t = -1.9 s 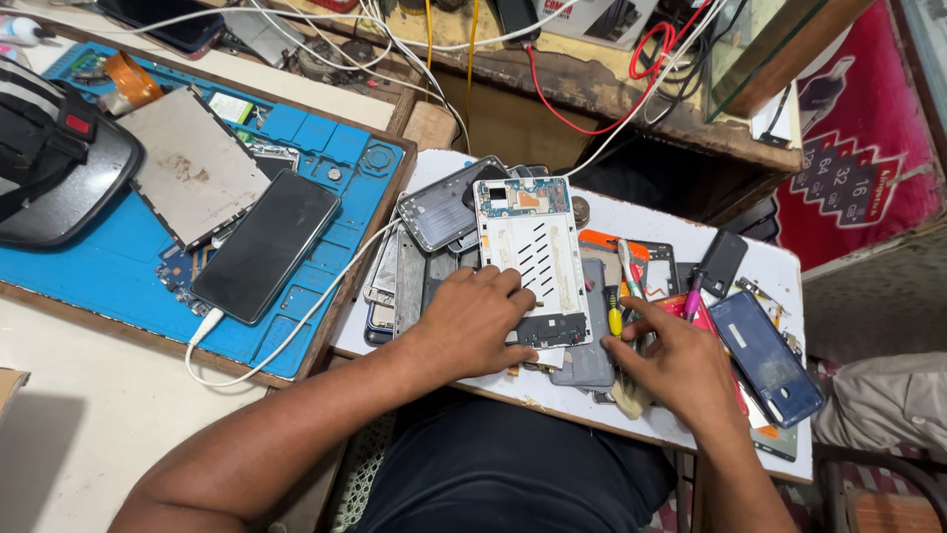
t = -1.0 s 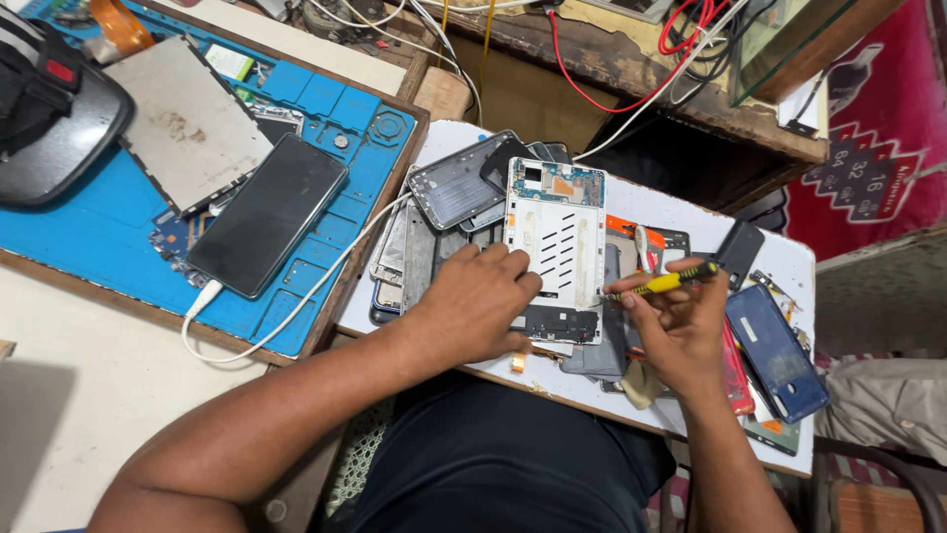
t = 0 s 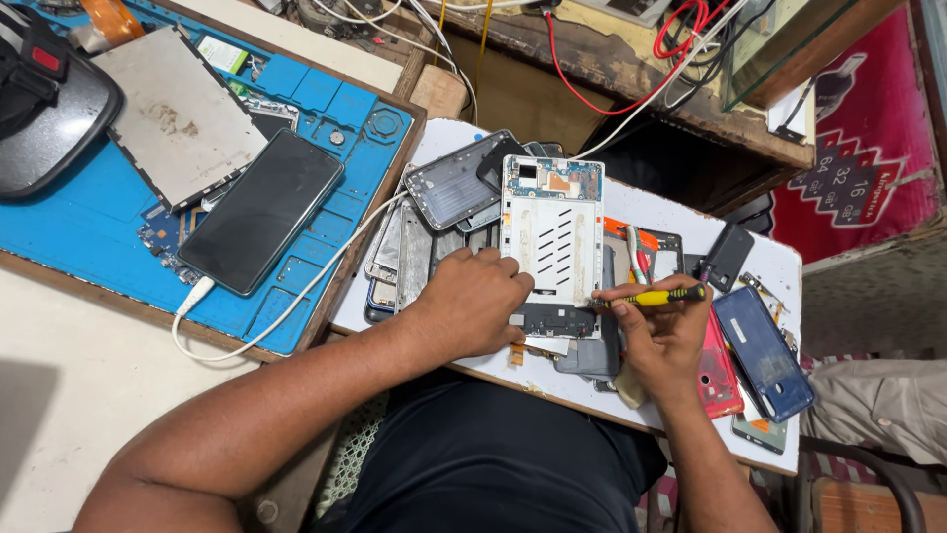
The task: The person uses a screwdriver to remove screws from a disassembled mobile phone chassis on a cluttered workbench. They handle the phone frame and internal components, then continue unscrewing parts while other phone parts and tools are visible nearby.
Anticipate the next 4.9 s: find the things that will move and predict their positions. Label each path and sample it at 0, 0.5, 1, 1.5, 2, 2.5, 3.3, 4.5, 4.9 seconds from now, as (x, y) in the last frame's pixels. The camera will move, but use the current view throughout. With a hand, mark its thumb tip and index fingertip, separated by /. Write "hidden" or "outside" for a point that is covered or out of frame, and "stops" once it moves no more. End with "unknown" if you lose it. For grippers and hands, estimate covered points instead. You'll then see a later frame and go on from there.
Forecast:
yellow and black screwdriver: (651, 298) (654, 291) (648, 266) (657, 266) (656, 257) (655, 258) (630, 301) stops
black plastic phone speaker cover: (558, 320) (558, 320) (558, 320) (558, 320) (558, 320) (564, 308) (626, 336) (575, 289) (571, 289)
green and white toothbrush: (638, 271) (638, 271) (638, 271) (638, 271) (638, 271) (638, 271) (638, 271) (662, 301) (704, 319)
left hand: (515, 341)/(510, 296) (519, 339)/(513, 294) (523, 331)/(520, 287) (522, 330)/(520, 284) (522, 329)/(524, 287) (526, 323)/(527, 280) (556, 308)/(577, 299) (557, 310)/(578, 262) (552, 299)/(573, 261)
right hand: (622, 302)/(658, 287) (624, 291)/(660, 277) (620, 273)/(651, 254) (630, 268)/(662, 252) (629, 260)/(664, 245) (632, 270)/(660, 246) (640, 341)/(622, 322) (656, 326)/(668, 315) (692, 331)/(704, 318)

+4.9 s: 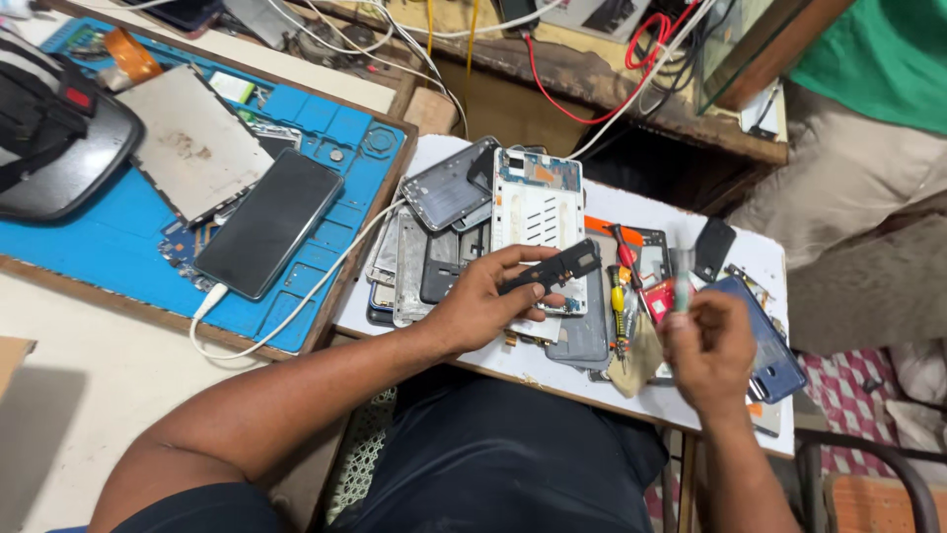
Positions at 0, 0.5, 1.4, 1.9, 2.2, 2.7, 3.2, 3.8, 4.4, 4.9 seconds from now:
black plastic phone speaker cover: (550, 271) (562, 263) (525, 263) (542, 254) (538, 258) (549, 261) (556, 252) (554, 257) (555, 260) (553, 251)
green and white toothbrush: (681, 296) (563, 324) (601, 291) (621, 285) (599, 294) (620, 290) (592, 287) (599, 288) (551, 300) (567, 295)
left hand: (540, 289)/(558, 253) (536, 281)/(566, 248) (506, 292)/(545, 238) (502, 290)/(539, 244) (499, 285)/(536, 241) (515, 283)/(544, 221) (520, 275)/(558, 225) (518, 271)/(548, 223) (521, 271)/(550, 224) (516, 268)/(544, 214)
right hand: (678, 315)/(688, 302) (611, 352)/(596, 317) (603, 329)/(593, 316) (618, 325)/(615, 290) (595, 324)/(589, 291) (626, 348)/(617, 300) (616, 345)/(602, 311) (621, 338)/(605, 291) (612, 348)/(588, 306) (619, 342)/(599, 304)

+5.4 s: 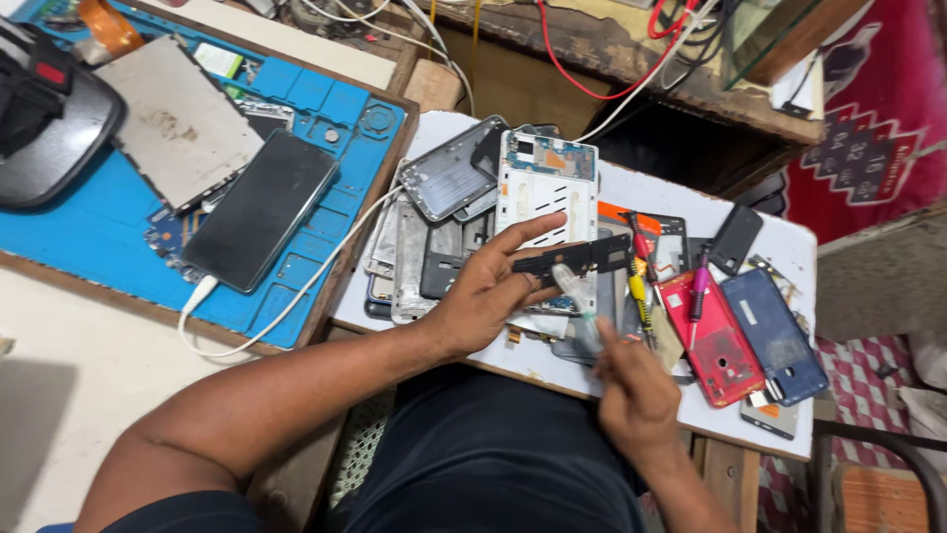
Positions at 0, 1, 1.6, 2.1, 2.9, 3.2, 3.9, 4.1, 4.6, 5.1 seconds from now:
black plastic phone speaker cover: (573, 261) (612, 382) (597, 357) (599, 357) (604, 283) (601, 273) (596, 273) (592, 305) (584, 303) (584, 339)
green and white toothbrush: (590, 317) (640, 351) (642, 350) (656, 340) (586, 332) (597, 327) (714, 309) (689, 308) (664, 288) (664, 288)
left hand: (536, 279)/(565, 218) (570, 352)/(597, 298) (582, 331)/(605, 308) (555, 347)/(594, 332) (541, 294)/(570, 244) (536, 288)/(564, 239) (525, 277)/(553, 233) (533, 275)/(557, 246) (528, 274)/(552, 250) (572, 333)/(584, 302)
right hand: (628, 354)/(619, 313) (614, 379)/(623, 343) (628, 381)/(632, 374) (635, 369)/(647, 349) (641, 368)/(613, 327) (646, 365)/(625, 324) (713, 340)/(713, 309) (702, 331)/(709, 310) (615, 367)/(655, 305) (621, 343)/(642, 347)

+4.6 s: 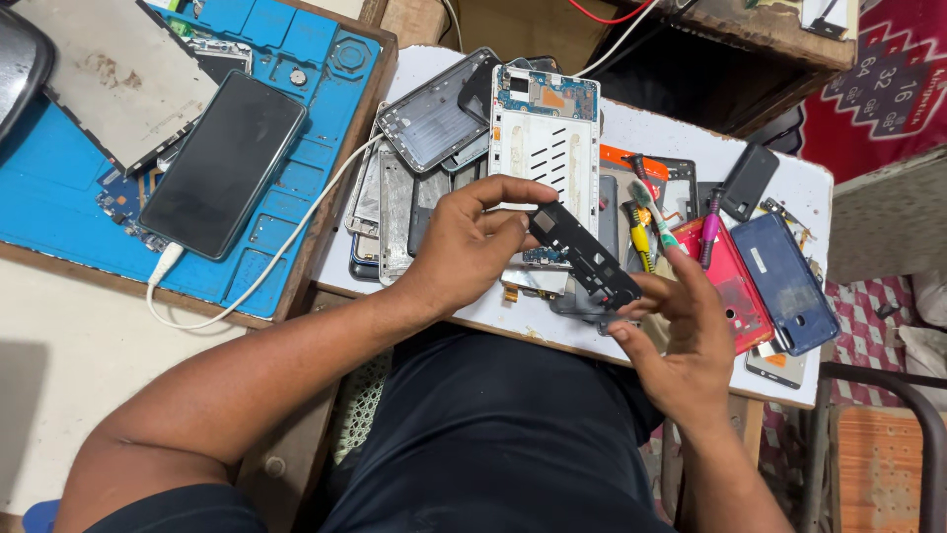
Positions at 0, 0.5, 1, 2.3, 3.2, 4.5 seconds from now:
black plastic phone speaker cover: (584, 255) (585, 295) (599, 294) (586, 236) (585, 264) (559, 260)
left hand: (523, 224)/(550, 196) (572, 290)/(586, 256) (576, 291)/(583, 265) (538, 246)/(541, 182) (550, 247)/(562, 198) (535, 298)/(542, 244)
right hand: (617, 323)/(664, 256) (624, 298)/(649, 303) (643, 281)/(672, 258) (640, 253)/(637, 239) (613, 283)/(622, 253) (583, 287)/(594, 240)

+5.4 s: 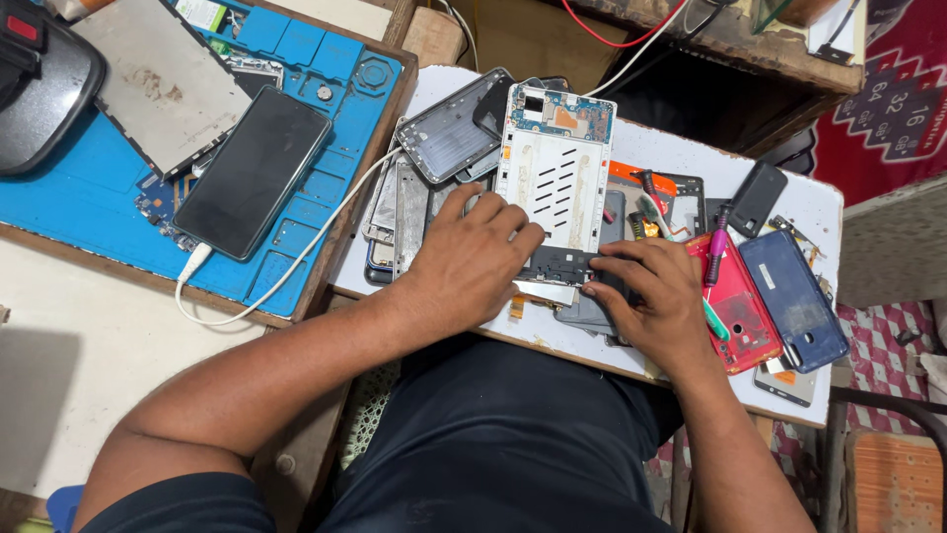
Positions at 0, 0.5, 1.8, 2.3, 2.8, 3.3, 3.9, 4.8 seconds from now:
yellow and black screwdriver: (648, 228) (648, 228) (657, 242) (656, 268) (665, 279) (666, 292) (692, 309) (697, 310)
black plastic phone speaker cover: (553, 265) (545, 263) (569, 249) stops
left hand: (507, 277)/(525, 239) (496, 281)/(512, 232) (523, 266)/(532, 246) (536, 274)/(539, 248) (566, 310)/(556, 282) (565, 296)/(553, 283) (556, 290)/(557, 281) (566, 288)/(570, 267)
right hand: (586, 290)/(597, 262) (580, 290)/(588, 268) (654, 262)/(673, 242) (648, 290)/(713, 212) (640, 292)/(725, 264) (641, 294)/(716, 286) (672, 302)/(756, 311) (679, 306)/(762, 318)

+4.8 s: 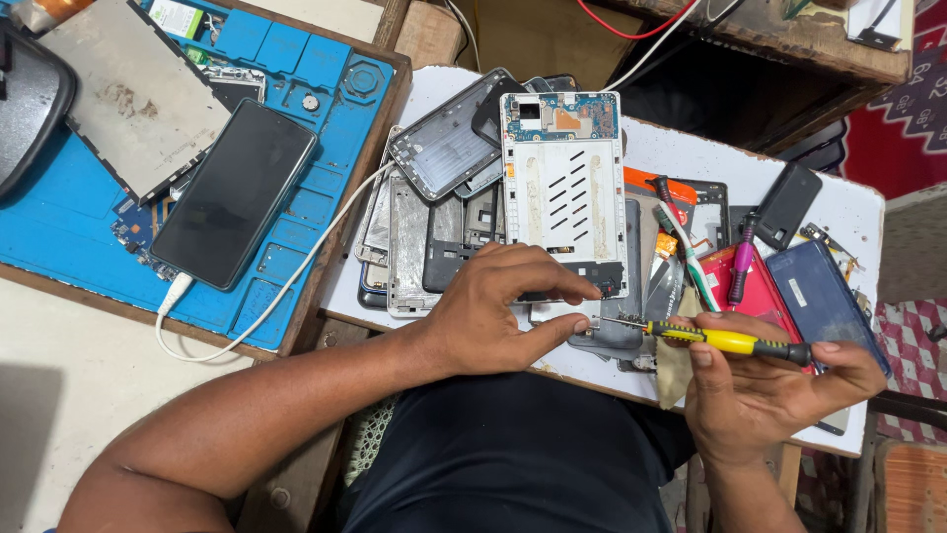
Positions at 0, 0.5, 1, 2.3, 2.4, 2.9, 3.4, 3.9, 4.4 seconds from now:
yellow and black screwdriver: (724, 341) (723, 347) (719, 351) (717, 349) (717, 351) (709, 320) (655, 302) (644, 298) (592, 303)
left hand: (582, 326)/(587, 302) (582, 323)/(577, 315) (579, 322)/(578, 314) (577, 326)/(574, 315) (577, 326)/(574, 315) (557, 309)/(561, 286) (537, 300)/(554, 287) (537, 299)/(551, 285) (532, 299)/(549, 275)
right hand: (704, 335)/(798, 353) (700, 340)/(804, 358) (688, 344)/(795, 369) (693, 342)/(794, 369) (689, 345)/(794, 367) (686, 321)/(779, 337) (642, 311)/(708, 312) (628, 306)/(688, 306) (579, 299)/(626, 291)

